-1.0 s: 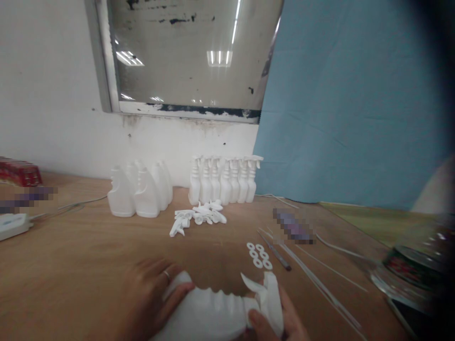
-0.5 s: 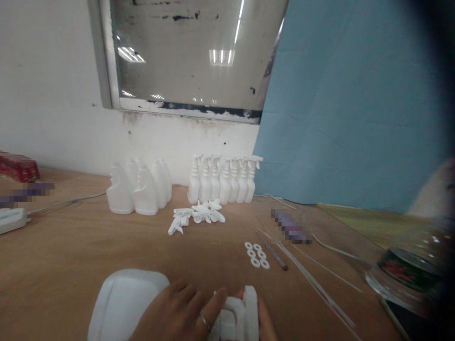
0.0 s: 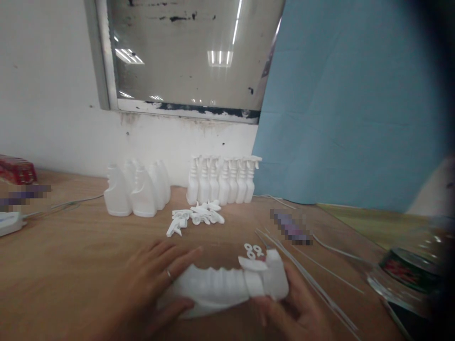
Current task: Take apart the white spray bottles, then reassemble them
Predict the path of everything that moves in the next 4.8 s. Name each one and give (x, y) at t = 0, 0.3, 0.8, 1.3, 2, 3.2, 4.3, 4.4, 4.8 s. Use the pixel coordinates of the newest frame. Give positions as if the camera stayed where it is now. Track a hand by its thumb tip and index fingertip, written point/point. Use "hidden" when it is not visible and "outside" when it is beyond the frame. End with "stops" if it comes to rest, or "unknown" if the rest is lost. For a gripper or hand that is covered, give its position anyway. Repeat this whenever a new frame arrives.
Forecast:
white spray bottle with trigger: (210, 289) (204, 217) (180, 173) (185, 182) stops
white trigger spray head: hidden hidden hidden hidden hidden (223, 208) outside outside (222, 329)
small white ring washer: (256, 264) (256, 264) (256, 264) (256, 264) (258, 266) (259, 268) (225, 319) (227, 319) (229, 307)
left hand: (191, 293)/(202, 257) (178, 227)/(177, 211) (183, 179)/(173, 178) (186, 190)/(181, 186) (211, 200)/(208, 194) (229, 205)/(228, 199) (223, 337)/(234, 306) (217, 334)/(230, 308) outside/(221, 312)

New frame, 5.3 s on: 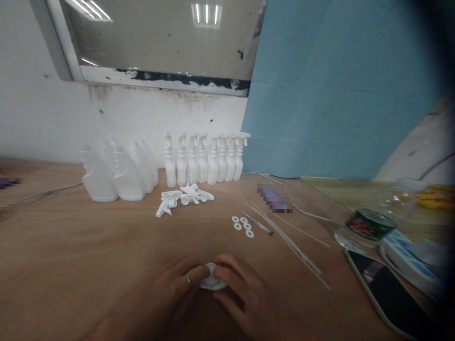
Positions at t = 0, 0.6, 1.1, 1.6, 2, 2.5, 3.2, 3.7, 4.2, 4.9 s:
white plastic bottle body: (99, 177) (99, 177) (99, 177) (99, 177) (99, 177) (99, 177) (99, 177) (99, 177) (108, 191) (127, 219)
white trigger spray head: (211, 279) (213, 281) (201, 277) (204, 275) (203, 273) (203, 273) (200, 271) (227, 288) (301, 229) (315, 240)
thin translucent dip tube: (302, 231) (302, 231) (299, 231) (290, 202) (223, 216) (191, 220) (199, 226) (200, 220) (240, 206) (230, 235)
left hand: (193, 288)/(214, 278) (201, 293)/(223, 275) (190, 287)/(199, 266) (196, 285)/(204, 269) (196, 286)/(205, 271) (197, 283)/(206, 267) (195, 278)/(204, 266) (161, 229)/(162, 223) unknown
right hand: (222, 291)/(210, 273) (213, 310)/(202, 271) (318, 239)/(302, 231) (276, 226)/(276, 225) (207, 244)/(210, 253) (199, 259)/(201, 266) (202, 265)/(205, 260) (236, 295)/(224, 266) (291, 237)/(285, 222) (307, 241)/(299, 235)

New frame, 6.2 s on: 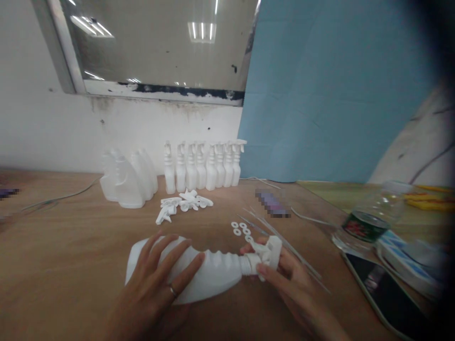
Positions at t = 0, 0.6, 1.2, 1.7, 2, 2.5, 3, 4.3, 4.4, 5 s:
white plastic bottle body: (186, 272) (183, 269) (183, 273) (182, 273) (182, 274) (182, 275) (182, 275) (144, 288) (149, 284) (194, 259)
white trigger spray head: (265, 257) (256, 260) (253, 261) (254, 261) (254, 263) (255, 265) (256, 268) (229, 297) (233, 298) (249, 215)
left hand: (180, 286)/(202, 258) (180, 285)/(200, 261) (176, 285)/(199, 260) (174, 288)/(200, 259) (173, 288)/(200, 260) (172, 289)/(199, 261) (179, 287)/(200, 265) (197, 308)/(204, 278) (199, 307)/(208, 273) (182, 284)/(182, 255)
right hand: (259, 259)/(253, 242) (244, 262)/(243, 248) (241, 263)/(244, 245) (241, 265)/(245, 243) (242, 271)/(241, 247) (242, 274)/(243, 246) (238, 280)/(236, 262) (209, 321)/(203, 292) (210, 319)/(202, 290) (226, 261)/(229, 216)

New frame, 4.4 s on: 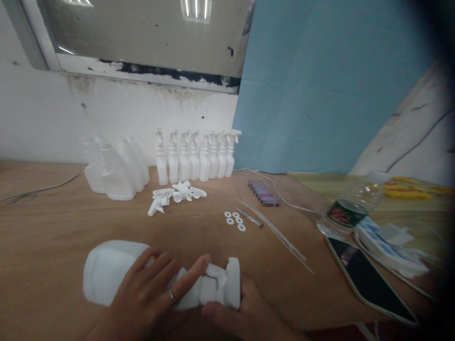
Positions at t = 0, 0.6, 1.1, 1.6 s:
white plastic bottle body: (140, 277) (190, 249) (247, 169) (237, 168)
white trigger spray head: (226, 284) (244, 204) (293, 132) (248, 140)
left hand: (193, 295)/(201, 262) (175, 274)/(175, 246) (198, 311)/(202, 269) (195, 300)/(204, 275)
right hand: (204, 306)/(196, 278) (220, 250)/(223, 205) (237, 170)/(247, 157) (235, 162)/(237, 160)

